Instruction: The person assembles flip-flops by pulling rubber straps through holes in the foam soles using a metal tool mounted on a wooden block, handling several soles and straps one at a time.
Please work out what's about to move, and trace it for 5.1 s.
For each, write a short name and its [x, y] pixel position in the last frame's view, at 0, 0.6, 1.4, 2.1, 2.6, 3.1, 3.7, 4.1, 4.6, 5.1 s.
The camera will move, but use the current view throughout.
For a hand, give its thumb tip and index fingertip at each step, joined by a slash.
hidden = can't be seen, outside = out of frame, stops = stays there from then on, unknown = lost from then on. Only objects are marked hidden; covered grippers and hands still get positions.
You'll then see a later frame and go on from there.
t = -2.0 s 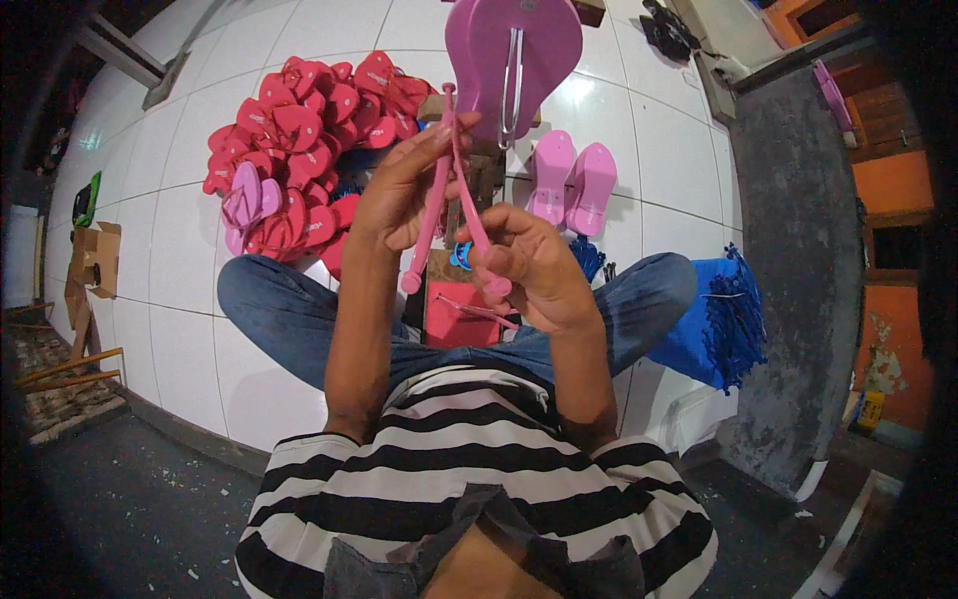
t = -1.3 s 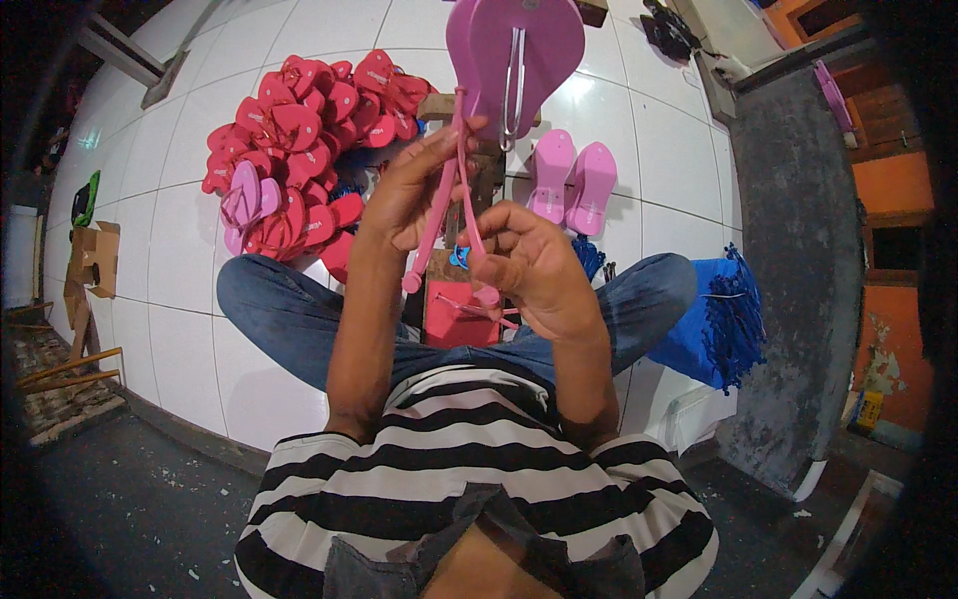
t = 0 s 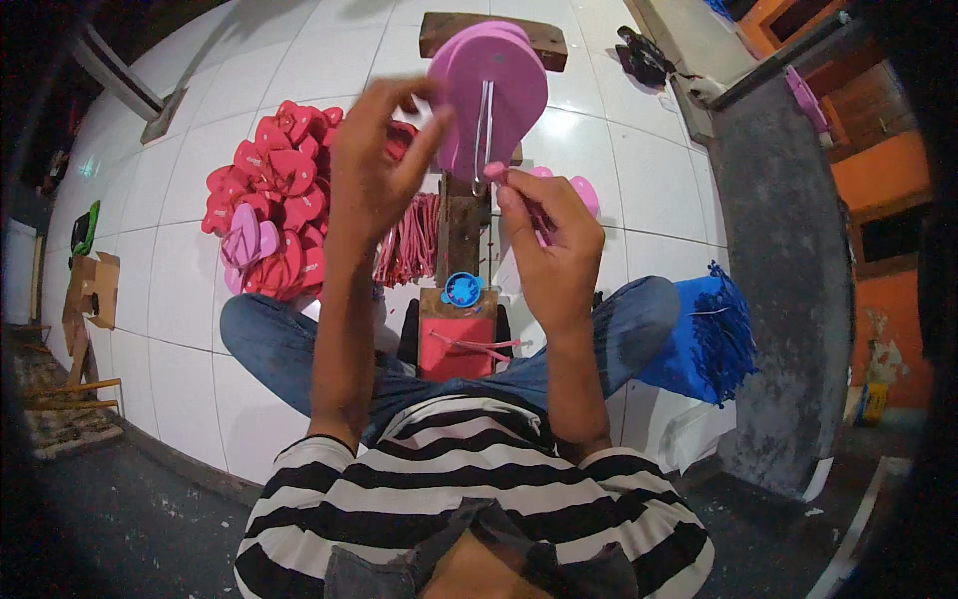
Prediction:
pink foam sole: [491, 99] [492, 96] [490, 259] [483, 228] [498, 263] [505, 219] [502, 84] [504, 96] stops
pink rubber strap: [527, 207] [534, 192] [509, 269] [492, 319] hidden hidden [474, 222] [484, 221] [494, 190] [484, 214]
left hand: [456, 127]/[443, 93] [482, 63]/[481, 29] [469, 267]/[468, 245] [447, 264]/[428, 233] [455, 276]/[457, 238] [467, 224]/[455, 184] [469, 85]/[441, 85] [473, 263]/[472, 257] [434, 220]/[426, 212] [481, 228]/[472, 207]
right hand: [508, 199]/[505, 178] [507, 195]/[500, 159] [506, 260]/[518, 236] [521, 281]/[466, 276] [496, 267]/[502, 233] [494, 232]/[515, 189] [520, 120]/[599, 91] [486, 257]/[487, 247] [541, 239]/[540, 217] [481, 228]/[478, 210]

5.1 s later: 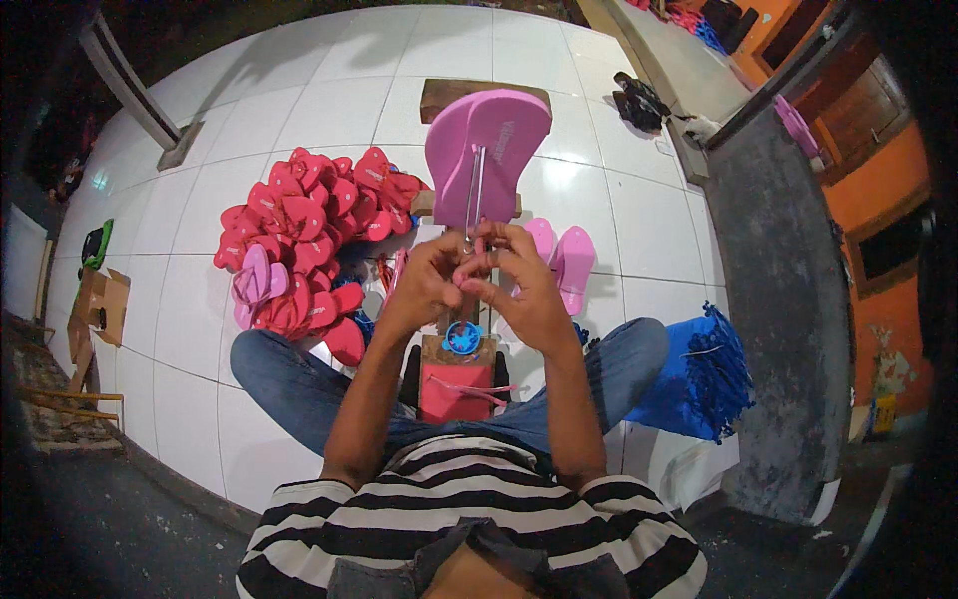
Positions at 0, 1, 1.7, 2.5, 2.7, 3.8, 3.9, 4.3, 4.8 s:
pink foam sole: [494, 157] [493, 201] [502, 394] [447, 310] [456, 283] [459, 200] [467, 209] [460, 181] [459, 164]
pink rubber strap: [472, 270] [499, 289] [440, 498] [444, 320] [458, 309] [409, 325] [402, 366] [416, 261] [430, 178]
left hand: [471, 281]/[466, 262] [454, 196]/[455, 173] [493, 391]/[491, 359] [435, 258]/[433, 249] [445, 275]/[447, 254] [473, 204]/[436, 135] [485, 215]/[450, 148] [477, 149]/[415, 101] [440, 296]/[457, 286]
right hand: [473, 281]/[470, 264] [505, 251]/[523, 229] [489, 380]/[499, 335] [449, 348]/[455, 344] [478, 315]/[488, 297] [490, 259]/[502, 246] [493, 254]/[504, 244] [496, 184]/[504, 185] [416, 329]/[420, 304]

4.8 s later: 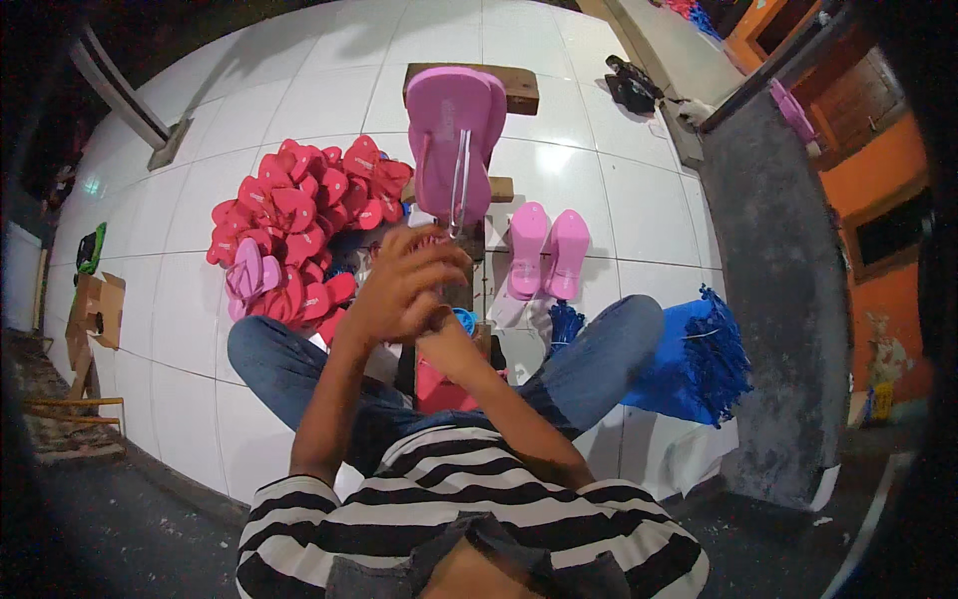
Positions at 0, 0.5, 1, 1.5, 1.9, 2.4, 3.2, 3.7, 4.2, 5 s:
pink foam sole: [449, 147] [449, 147] [452, 147] [450, 182] [454, 225] [440, 352] [426, 280] [459, 330] [469, 321] [463, 313]
pink rubber strap: [424, 162] [432, 162] [456, 236] [464, 241] hidden hidden [437, 288] [479, 338] [485, 329] [465, 307]
left hand: [436, 282]/[453, 272] [497, 275]/[496, 258] [435, 126]/[414, 91] [441, 161]/[427, 137] [444, 216]/[426, 201] [438, 393]/[423, 373] [333, 291]/[334, 279] [401, 302]/[437, 296] [409, 295]/[439, 289] [412, 254]/[465, 245]
right hand: [412, 316]/[415, 290] [512, 243]/[506, 232] [472, 236]/[464, 258] [487, 215]/[478, 203] [494, 224]/[474, 209] [448, 377]/[461, 324] [517, 278]/[517, 263] [468, 290]/[475, 261] [466, 324]/[470, 329] [506, 302]/[495, 301]

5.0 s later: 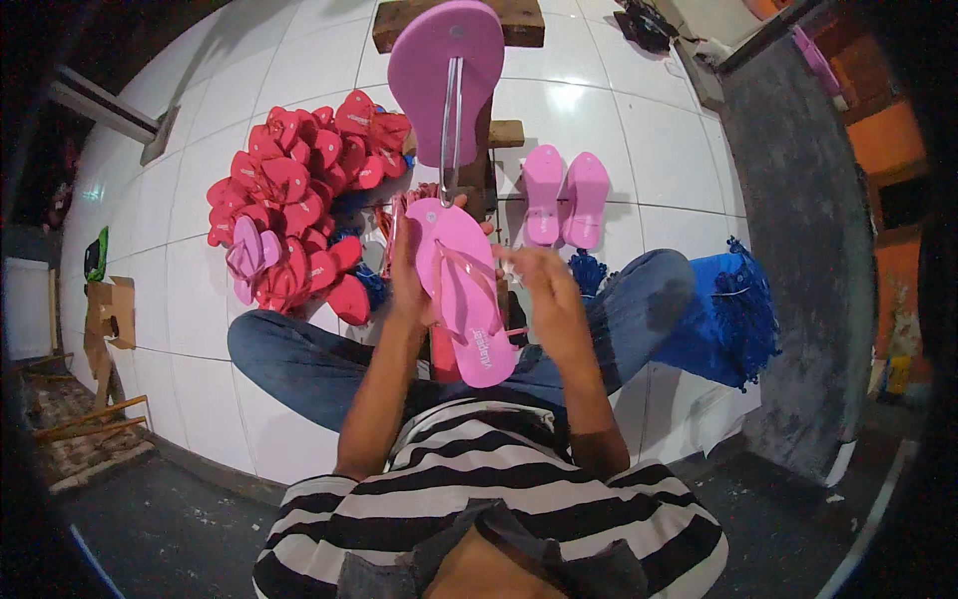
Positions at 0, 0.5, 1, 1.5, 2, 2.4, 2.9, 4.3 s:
pink foam sole: [461, 292] [533, 258] [565, 267] [575, 244] stops
pink foam sole: [446, 82] [446, 82] [446, 82] [446, 82] [446, 82] [446, 82] [447, 88] [469, 283]
pink rubber strap: [463, 285] [538, 254] [571, 264] [572, 256] stops
pink rubber strap: [479, 337] [479, 337] [498, 330] [468, 265] [467, 260] [510, 255] [460, 206] hidden
left hand: [406, 218]/[467, 201] [481, 247]/[484, 240] [492, 333]/[496, 313] [449, 248]/[444, 239] [431, 282]/[421, 279] [439, 329]/[442, 309] [419, 35]/[411, 5] [469, 296]/[453, 272]
right hand: [515, 264]/[504, 262] [557, 238]/[560, 230] [597, 233]/[612, 228] [479, 303]/[469, 278] [517, 237]/[504, 218] [516, 176]/[508, 142] [465, 197]/[465, 181] [486, 314]/[509, 282]

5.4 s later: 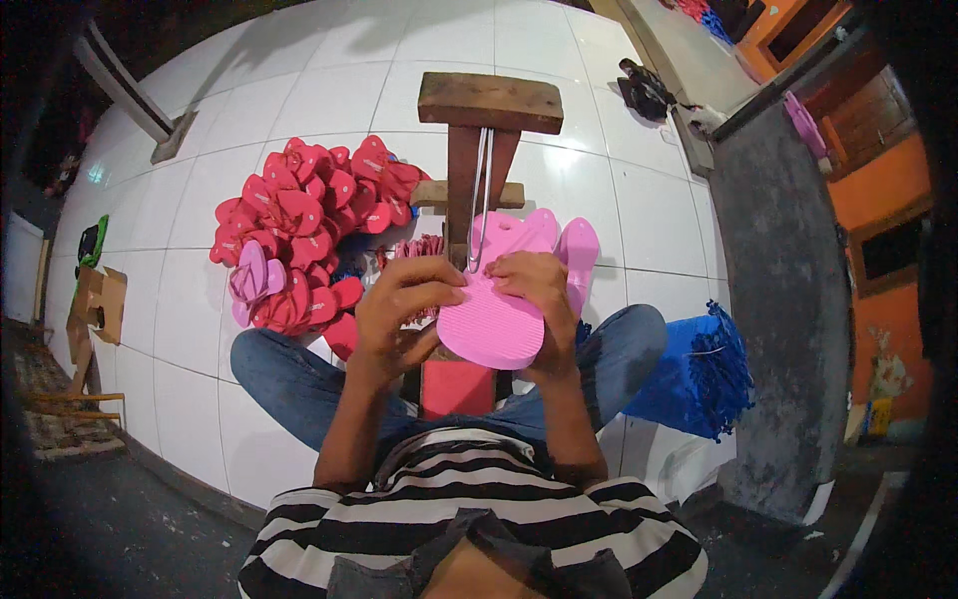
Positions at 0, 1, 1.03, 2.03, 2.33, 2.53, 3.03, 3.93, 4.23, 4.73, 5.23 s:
pink foam sole: [497, 297] [503, 148] [502, 148] [501, 157] [501, 157] [501, 157] [501, 157] [498, 190] [496, 187] [495, 233] [487, 268]
pink rubber strap: hidden [483, 299] [483, 299] [470, 287] [478, 247] [464, 290] [453, 269] [472, 274] [465, 290] [454, 357] [468, 391]
left hand: [460, 313]/[458, 290] [468, 149]/[449, 156] [462, 157]/[446, 163] [460, 337]/[457, 330] [394, 283]/[396, 276] [445, 281]/[439, 271] [444, 210]/[440, 192] [479, 175]/[479, 158] [509, 134]/[525, 154] [499, 201]/[512, 209] [481, 263]/[485, 254]
right hand: [489, 313]/[506, 285] [493, 168]/[561, 146] [489, 168]/[556, 146] [478, 316]/[475, 310] [530, 310]/[526, 309] [519, 285]/[518, 262] [495, 280]/[499, 266] [521, 246]/[542, 214] [504, 180]/[517, 120] [499, 224]/[501, 190] [476, 284]/[485, 241]

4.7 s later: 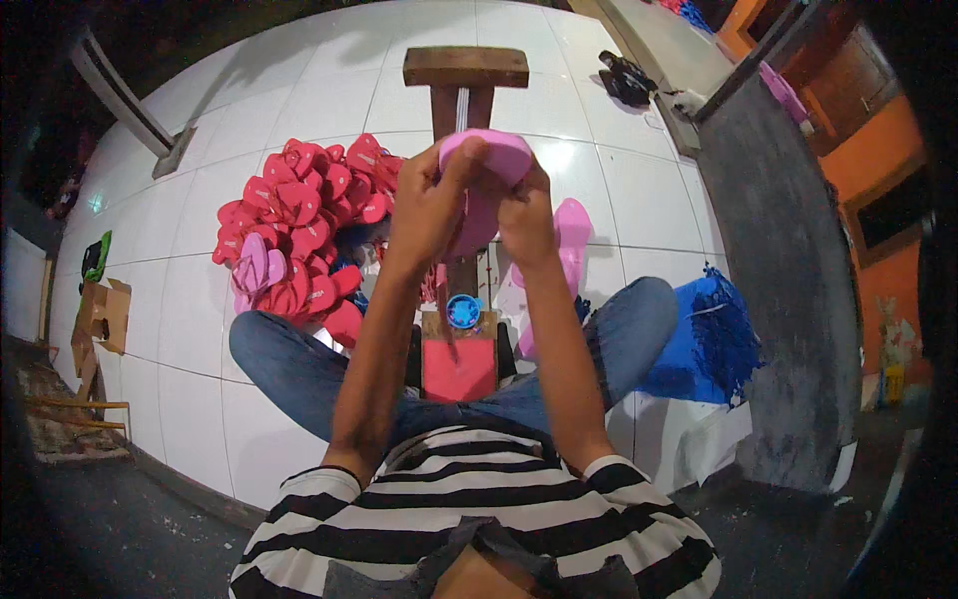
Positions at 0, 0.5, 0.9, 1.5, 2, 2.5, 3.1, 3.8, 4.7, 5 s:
pink foam sole: [479, 187] [472, 214] [482, 304] [467, 293] [454, 285] [442, 253] [431, 207] [446, 111] [446, 111] [445, 121]
pink rubber strap: [446, 307] [460, 332] [464, 424] [467, 296] [450, 295] hidden hidden [435, 209] [456, 193] [453, 194]
left hand: [473, 135]/[489, 153] [463, 197]/[468, 198] [488, 265]/[490, 244] [456, 249]/[449, 238] [432, 220]/[428, 208] [460, 272]/[423, 233] [460, 228]/[405, 193] [409, 180]/[395, 154] [404, 114]/[391, 94] [449, 98]/[441, 72]
right hand: [480, 172]/[479, 141] [460, 219]/[466, 181] [476, 279]/[481, 235] [458, 285]/[488, 255] [453, 307]/[461, 302] [481, 259]/[481, 233] [479, 228]/[493, 218] [447, 212]/[466, 202] [481, 192]/[465, 216] [457, 197]/[449, 214]

